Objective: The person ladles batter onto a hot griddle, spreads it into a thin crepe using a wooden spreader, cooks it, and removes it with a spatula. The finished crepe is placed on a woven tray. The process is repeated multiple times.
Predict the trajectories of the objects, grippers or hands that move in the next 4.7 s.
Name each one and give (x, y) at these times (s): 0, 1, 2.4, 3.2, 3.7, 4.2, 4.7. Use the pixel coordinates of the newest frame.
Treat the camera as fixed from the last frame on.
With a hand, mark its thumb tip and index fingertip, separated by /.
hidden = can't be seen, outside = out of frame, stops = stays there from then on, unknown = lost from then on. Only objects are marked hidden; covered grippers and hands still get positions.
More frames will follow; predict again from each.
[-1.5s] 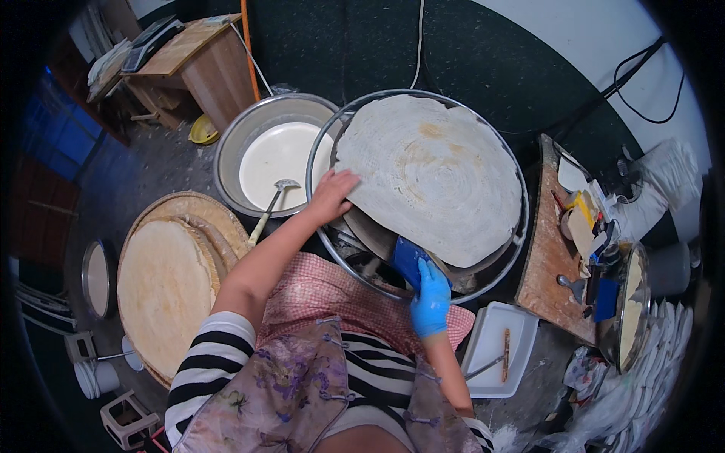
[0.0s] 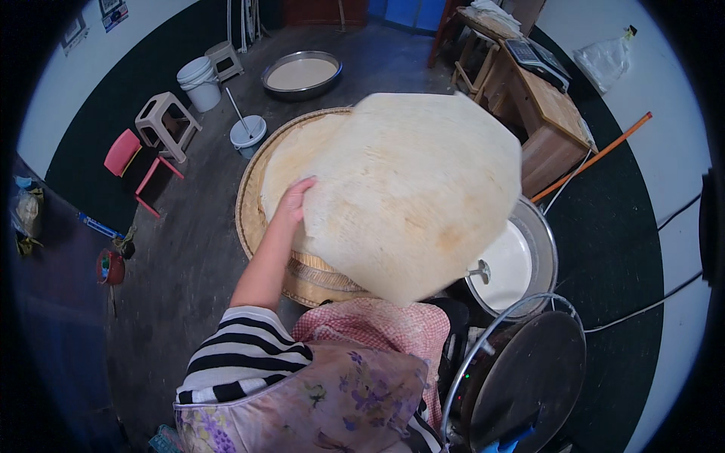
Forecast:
large cooked crepe: (410, 193) (350, 186) (351, 190) (348, 190) (369, 183) stops
blue scraper spatula: (519, 434) (517, 421) (508, 420) (510, 416) (508, 417) (501, 440) (489, 419)
left hand: (315, 179)/(322, 173) (273, 193)/(268, 190) (280, 199)/(284, 201) (270, 204)/(266, 203) (277, 191)/(256, 183) (344, 135)/(334, 123) (373, 155)/(367, 139)
right hand: (504, 436)/(513, 434) (500, 423)/(512, 418) (492, 428)/(508, 421) (492, 425)/(510, 418) (493, 423)/(509, 416) (494, 428)/(508, 424) (481, 423)/(500, 409)

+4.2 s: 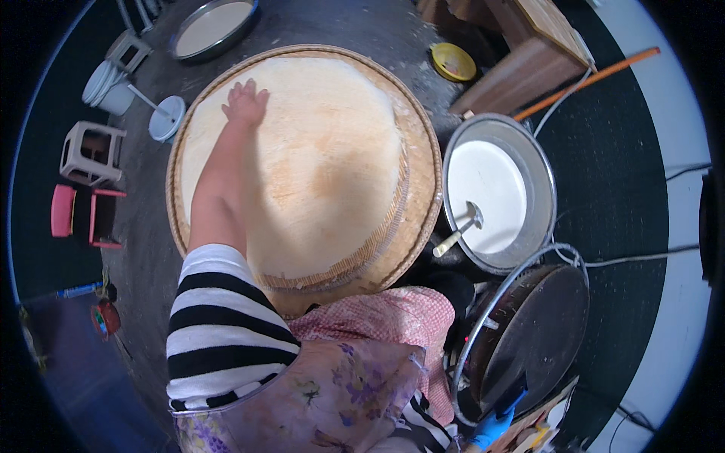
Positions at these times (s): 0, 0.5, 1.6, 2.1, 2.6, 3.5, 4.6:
blue scraper spatula: (511, 395) (519, 375) (522, 337) (587, 365) (491, 452) stops
metal ladle with cream handle: (458, 231) (458, 231) (458, 231) (459, 228) (443, 198) (447, 207) (452, 196)
wooden T-shaped spreader: hidden hidden hidden hidden (417, 452) (406, 451) (429, 441)
left hand: (265, 93)/(249, 81) (308, 109)/(296, 90) (434, 273)/(443, 251) (435, 263)/(440, 241) (420, 221)/(428, 206) (429, 229)/(436, 215) (452, 222)/(446, 230)
right hand: (502, 400)/(515, 392) (489, 401)/(507, 386) (505, 343)/(510, 332) (572, 368)/(583, 358) (477, 452)/(474, 452) (384, 437)/(386, 445) (404, 428)/(397, 424)

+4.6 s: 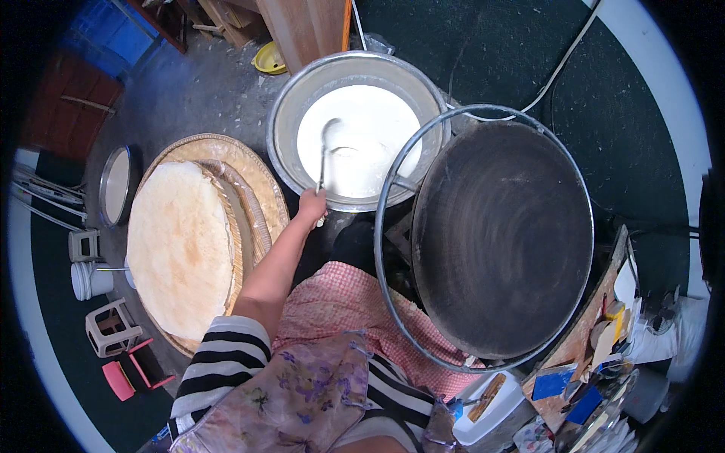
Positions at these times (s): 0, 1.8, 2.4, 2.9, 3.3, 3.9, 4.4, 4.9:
metal ladle with cream handle: (323, 168) (326, 166) (310, 170) (311, 170) (311, 167) (338, 157) (439, 205) (448, 184)
wooden T-shaped spreader: (480, 400) (495, 435) (493, 420) (505, 412) (516, 396) (517, 389) (546, 385) (548, 205)
left hand: (326, 192)/(328, 203) (303, 177)/(318, 186) (282, 185)/(302, 193) (280, 190)/(299, 197) (277, 187)/(297, 195) (296, 181)/(320, 193) (406, 259)/(407, 239) (411, 234)/(414, 213)
right hand: (458, 393)/(448, 393) (477, 416)/(468, 418) (481, 396)/(475, 391) (491, 384)/(495, 376) (492, 367)/(496, 358) (492, 362)/(498, 354) (506, 365)/(512, 358) (529, 224)/(546, 210)

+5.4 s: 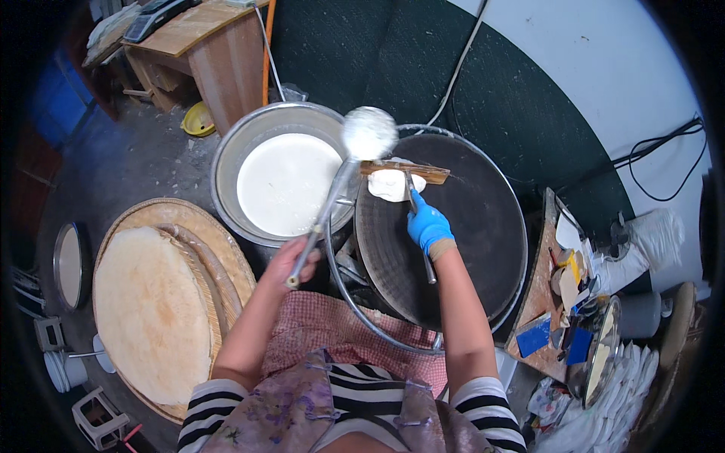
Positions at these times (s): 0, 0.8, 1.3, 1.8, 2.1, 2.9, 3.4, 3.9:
metal ladle with cream handle: (331, 202) (278, 230) (272, 240) stops
wooden T-shaped spreader: (409, 186) (412, 240) (424, 264) (424, 265) (404, 238) (432, 268) (427, 259) (420, 250)
left hand: (301, 237)/(318, 234) (286, 257)/(277, 242) (348, 289)/(343, 288) (331, 244)/(330, 248) (327, 217)/(319, 214) (338, 269)/(337, 276) (350, 301)/(350, 303) (332, 250)/(333, 254)
right hand: (412, 214)/(416, 190) (420, 281)/(423, 250) (433, 309)/(437, 278) (435, 311)/(438, 280) (414, 282)/(415, 253) (441, 312)/(443, 283) (436, 304)/(441, 272) (430, 293)/(434, 262)

